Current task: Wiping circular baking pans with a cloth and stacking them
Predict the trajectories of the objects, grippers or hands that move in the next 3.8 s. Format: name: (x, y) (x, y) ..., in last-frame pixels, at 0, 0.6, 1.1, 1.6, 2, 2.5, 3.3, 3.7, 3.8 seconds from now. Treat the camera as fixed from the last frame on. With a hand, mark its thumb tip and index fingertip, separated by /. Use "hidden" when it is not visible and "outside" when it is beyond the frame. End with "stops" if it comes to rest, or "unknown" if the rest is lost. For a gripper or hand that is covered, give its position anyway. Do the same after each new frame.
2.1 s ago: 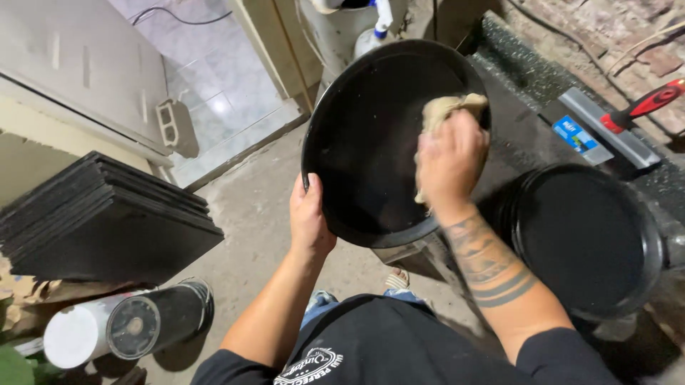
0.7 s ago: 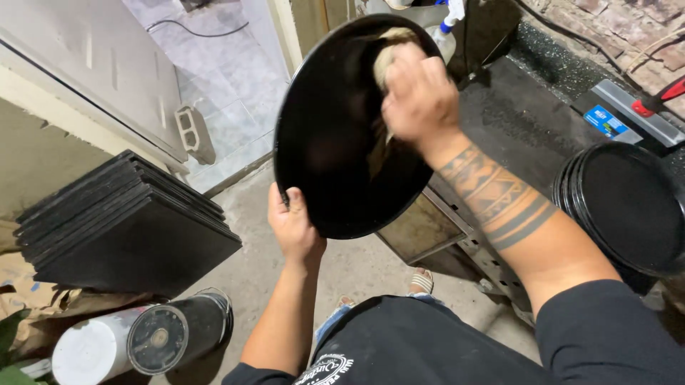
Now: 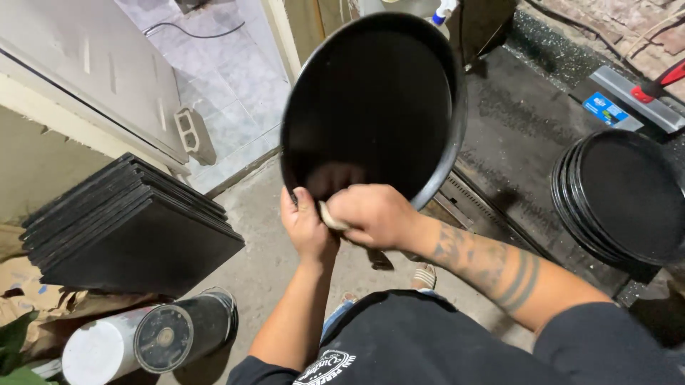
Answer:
beige cloth: (334, 217) (376, 192) (398, 120) (411, 187) (491, 132) outside (548, 177) (464, 110) (482, 91)
round black baking pan: (372, 120) (393, 122) (418, 129) (410, 107) (505, 112) (636, 161) (642, 183) stops
left hand: (294, 182)/(309, 175) (311, 170)/(322, 175) (337, 161)/(344, 171) (322, 144)/(329, 140) (402, 135)/(401, 146) (549, 136)/(550, 153) (485, 139)/(498, 153) (404, 99)/(448, 114) (403, 101)/(437, 113)
right hand: (340, 231)/(332, 216) (363, 211)/(365, 211) (405, 123)/(405, 118) (408, 189)/(409, 186) (491, 139)/(492, 134) outside (553, 182)/(555, 172) (475, 109)/(482, 98) (499, 87)/(506, 76)

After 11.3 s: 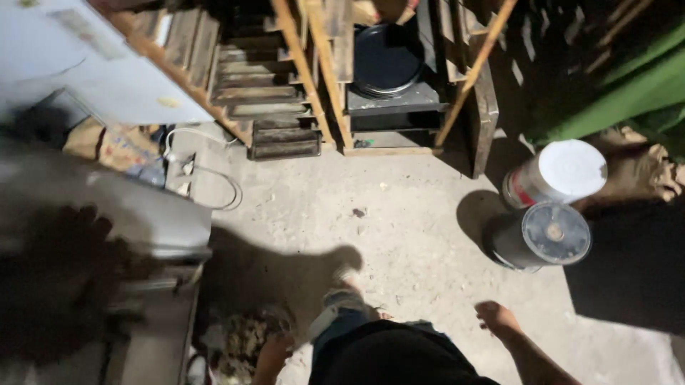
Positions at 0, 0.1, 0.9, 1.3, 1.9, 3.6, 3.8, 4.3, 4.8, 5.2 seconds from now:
round black baking pan: (385, 58) (385, 58) (385, 58) (389, 51) (398, 47) outside outside outside outside outside
left hand: (289, 336)/(290, 341) (298, 293)/(296, 289) (358, 89)/(357, 103) (356, 89)/(356, 96) (368, 85)/(366, 89) outside outside outside outside outside
right hand: (476, 307)/(475, 311) (478, 325)/(473, 327) (425, 319)/(421, 323) (414, 311)/(410, 316) (410, 320)/(405, 322) outside outside outside outside outside

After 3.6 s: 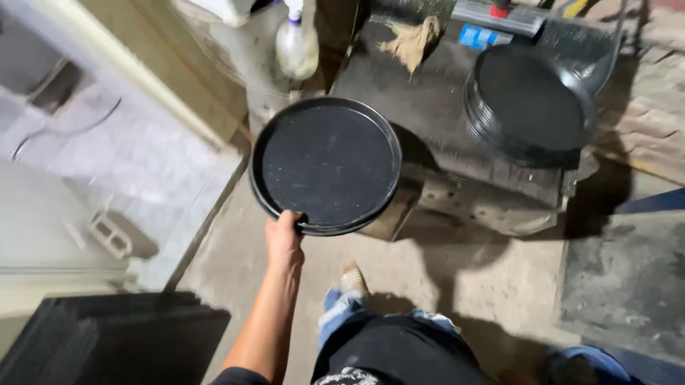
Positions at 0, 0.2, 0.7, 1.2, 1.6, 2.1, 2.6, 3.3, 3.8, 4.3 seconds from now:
beige cloth: (412, 43) (412, 43) (412, 43) (395, 48) (426, 43) (416, 91) (363, 30) (397, 12) (318, 112) (307, 33)
round black baking pan: (326, 163) (341, 112) (367, 92) (369, 93) (362, 82) (357, 71) (371, 51) (339, 12) stops
left hand: (297, 214)/(295, 211) (316, 161)/(314, 153) (328, 138)/(323, 145) (321, 136)/(307, 141) (315, 125)/(309, 133) (315, 95)/(322, 100) (326, 88)/(329, 89) (296, 67)/(299, 73) (291, 83)/(295, 84) (290, 77)/(295, 80)
right hand: (506, 352)/(515, 353) (479, 353)/(471, 329) (461, 167)/(457, 164) (415, 52)/(400, 33) (424, 24)/(429, 23) (416, 68)/(421, 55) (366, 54)/(365, 35) (382, 27)/(388, 8) (330, 121)/(333, 115) (323, 65)/(326, 61)

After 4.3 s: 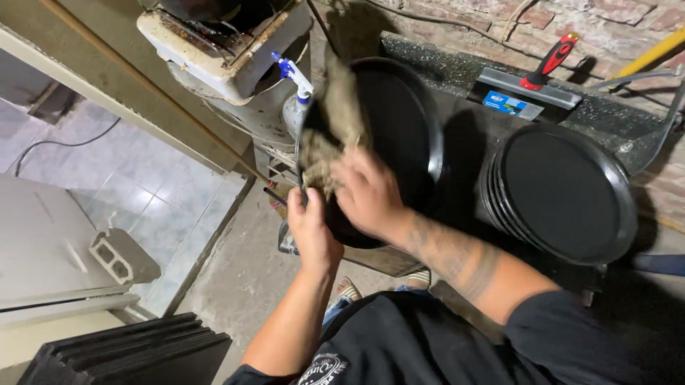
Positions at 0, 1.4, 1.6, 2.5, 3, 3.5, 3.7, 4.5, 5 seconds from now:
beige cloth: (332, 134) (674, 292) outside (617, 280) (526, 239) (428, 168) (368, 165) (319, 259) (312, 282)
round black baking pan: (375, 150) (546, 176) (560, 183) (572, 193) stops
round black baking pan: (334, 171) (334, 171) (334, 171) (375, 178) (376, 172) (365, 185) (359, 194) (279, 190) (287, 198)
left hand: (311, 190)/(316, 190) (486, 161)/(487, 175) (505, 160)/(507, 177) (332, 188)/(319, 190) (337, 165)/(339, 173) (349, 239)/(329, 218) (350, 265)/(328, 242) (228, 354)/(196, 338) (203, 331)/(208, 312)
right hand: (349, 180)/(353, 177) (677, 282)/(672, 267) outside (629, 263)/(615, 253) (540, 228)/(532, 204) (420, 160)/(429, 144) (365, 209)/(363, 202) (336, 262)/(333, 243) (312, 276)/(311, 274)

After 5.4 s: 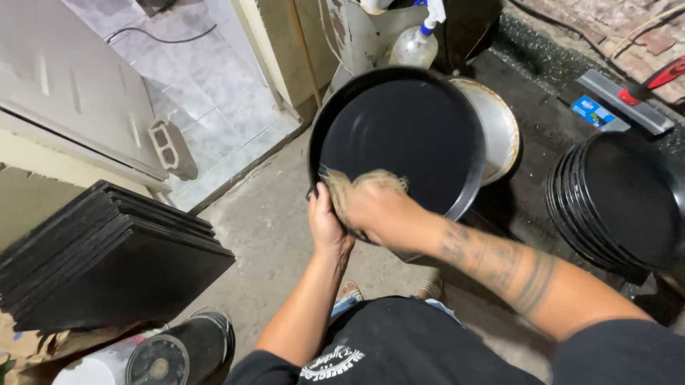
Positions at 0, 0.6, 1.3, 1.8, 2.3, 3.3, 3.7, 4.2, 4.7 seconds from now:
beige cloth: (353, 190) (419, 102) (440, 130) (449, 202) (396, 140) outside outside (657, 284) (590, 249)
round black baking pan: (396, 155) (402, 173) (461, 148) (454, 152) (454, 167) (629, 188) (642, 204) stops
round silver perforated pan: (493, 130) (493, 130) (493, 130) (493, 130) (493, 130) (493, 130) (493, 130) (439, 149) (443, 144)
left hand: (320, 180)/(328, 175) (333, 185)/(337, 178) (380, 165)/(380, 158) (392, 165)/(387, 159) (388, 184)/(378, 171) (602, 164)/(569, 148) (561, 163)/(531, 156) (402, 135)/(390, 135) (402, 128)/(393, 131)
right hand: (364, 214)/(352, 210) (422, 125)/(424, 126) (451, 133)/(446, 139) (447, 216)/(448, 205) (413, 158)/(411, 160) outside outside (680, 293)/outside (613, 245)/(620, 237)

